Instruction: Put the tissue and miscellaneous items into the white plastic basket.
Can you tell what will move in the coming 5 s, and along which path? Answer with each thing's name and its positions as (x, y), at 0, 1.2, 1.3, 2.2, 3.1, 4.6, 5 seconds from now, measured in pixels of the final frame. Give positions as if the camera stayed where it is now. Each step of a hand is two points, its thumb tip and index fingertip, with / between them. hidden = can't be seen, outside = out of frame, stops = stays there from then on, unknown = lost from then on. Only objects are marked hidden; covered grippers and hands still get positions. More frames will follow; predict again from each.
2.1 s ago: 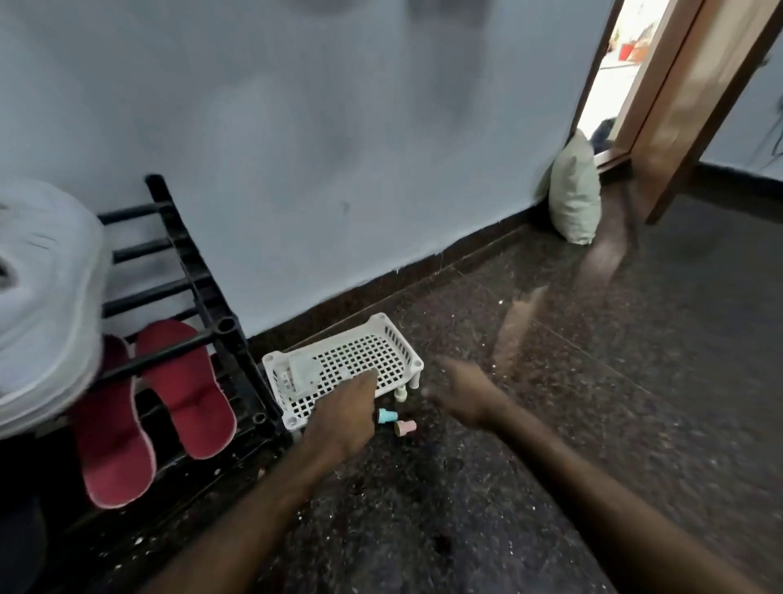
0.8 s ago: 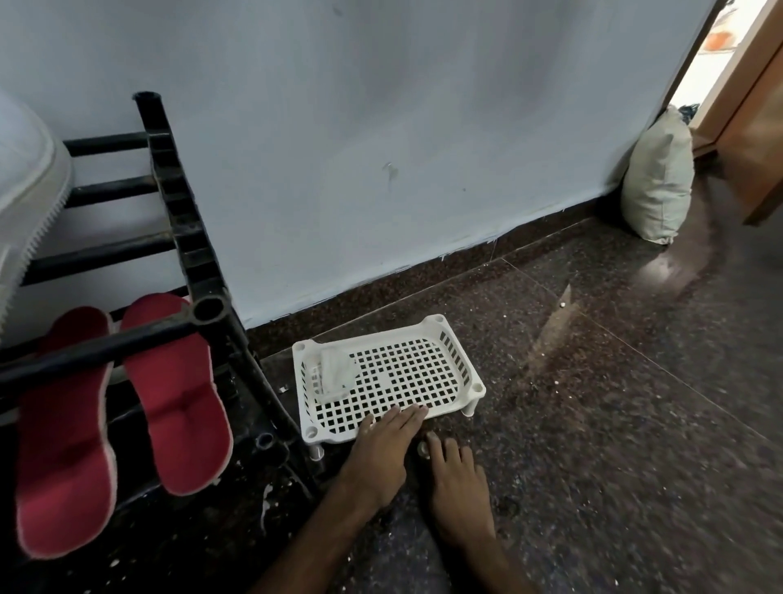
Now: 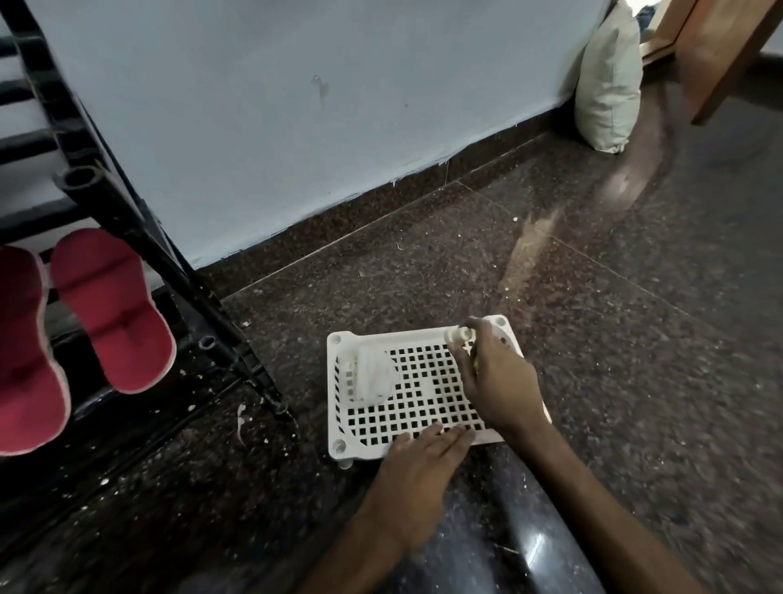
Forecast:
folded white tissue: (376, 375) (411, 333) (422, 334) (406, 381) (366, 382) stops
small cream bottle: (461, 336) hidden hidden (472, 353) stops
left hand: (431, 471)/(475, 412) (424, 434)/(439, 425) (399, 410)/(413, 396) (391, 373)/(389, 361) (361, 365)/(363, 337) (354, 339)/(353, 334) (351, 342)/(350, 340)
right hand: (455, 340)/(464, 321) (422, 326)/(428, 319) (431, 326)/(436, 315) (415, 380)/(413, 372) (371, 370)/(372, 360) (378, 381)/(377, 371) (372, 379)/(375, 365)

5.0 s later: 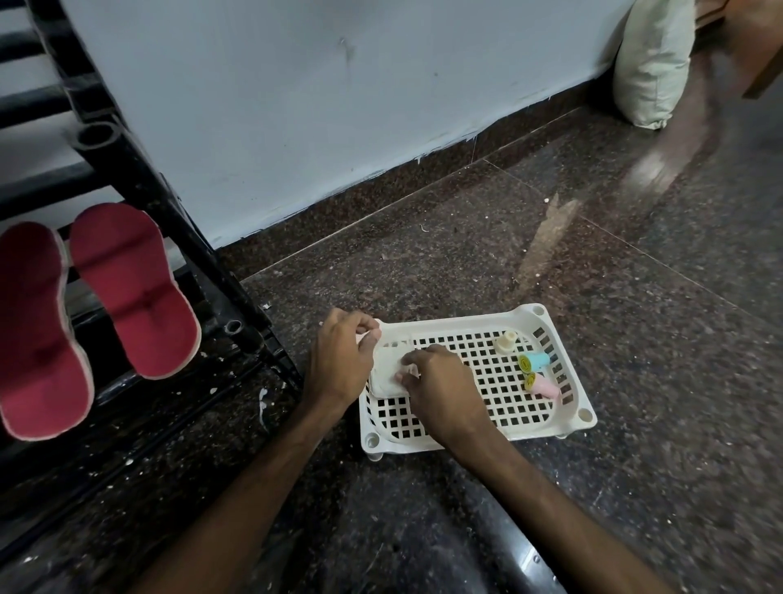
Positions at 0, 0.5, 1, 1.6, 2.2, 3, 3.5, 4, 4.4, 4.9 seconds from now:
small cream bottle: (505, 343) (506, 337) (435, 331) stops
small turquoise bottle: (533, 361) (533, 361) (533, 361) (528, 357) (483, 330) (449, 331) stops
small pink bottle: (542, 386) (542, 386) (542, 386) (542, 386) hidden hidden (530, 378) (460, 355) (448, 355) (445, 350)
left hand: (376, 328)/(376, 326) (427, 367)/(402, 312) (435, 383)/(405, 315) (432, 381)/(405, 317) stops
right hand: (399, 367)/(401, 352) (498, 341)/(506, 327) (437, 331)/(432, 317) (521, 350)/(523, 337) (463, 337)/(476, 317) (471, 335)/(468, 303) (530, 375)/(531, 356) (456, 366)/(452, 353) (446, 346)/(451, 335) (446, 339)/(457, 322)

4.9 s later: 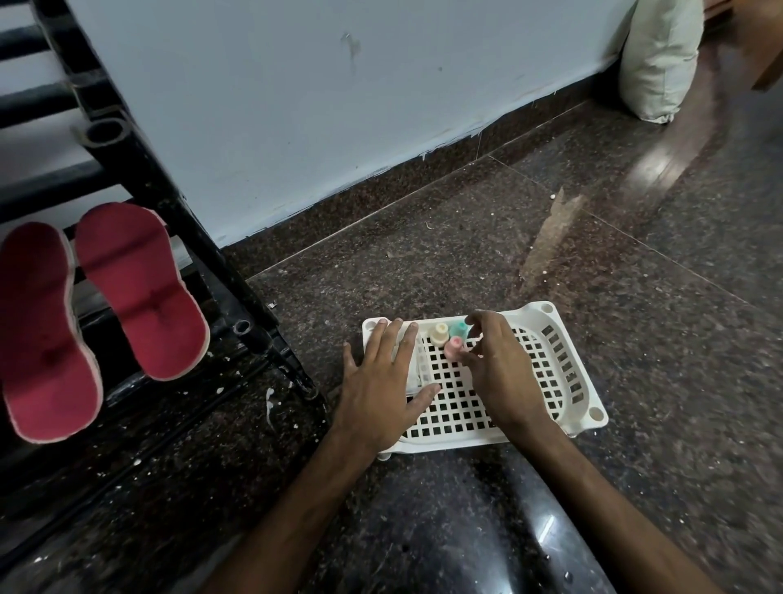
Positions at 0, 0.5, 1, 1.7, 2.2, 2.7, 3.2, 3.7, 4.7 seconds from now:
white plastic basket: (478, 381) (477, 378) (435, 325) (343, 272) (326, 255) (327, 253) (323, 242) (323, 242) hidden
folded white tissue: (414, 370) (414, 370) (370, 326) (289, 287) (273, 272) (273, 272) hidden hidden hidden
small cream bottle: (440, 333) (440, 333) (401, 295) (308, 255) (293, 242) (293, 242) (293, 242) hidden hidden
small turquoise bottle: (459, 329) (459, 329) (420, 288) (323, 244) (305, 230) (305, 230) (305, 230) hidden hidden
small pink bottle: (454, 349) (454, 349) (416, 305) (323, 258) (305, 241) (305, 241) (305, 241) hidden hidden
left hand: (437, 379)/(413, 318) (478, 470)/(463, 446) (419, 397)/(420, 384) (343, 309)/(352, 302) (354, 339)/(350, 323) (354, 306)/(340, 281) (348, 249)/(331, 189) unknown
right hand: (455, 338)/(465, 321) (477, 414)/(476, 410) (459, 373)/(458, 367) (402, 334)/(387, 283) (372, 311)/(369, 265) (364, 313)/(367, 264) (377, 253)/(374, 196) unknown

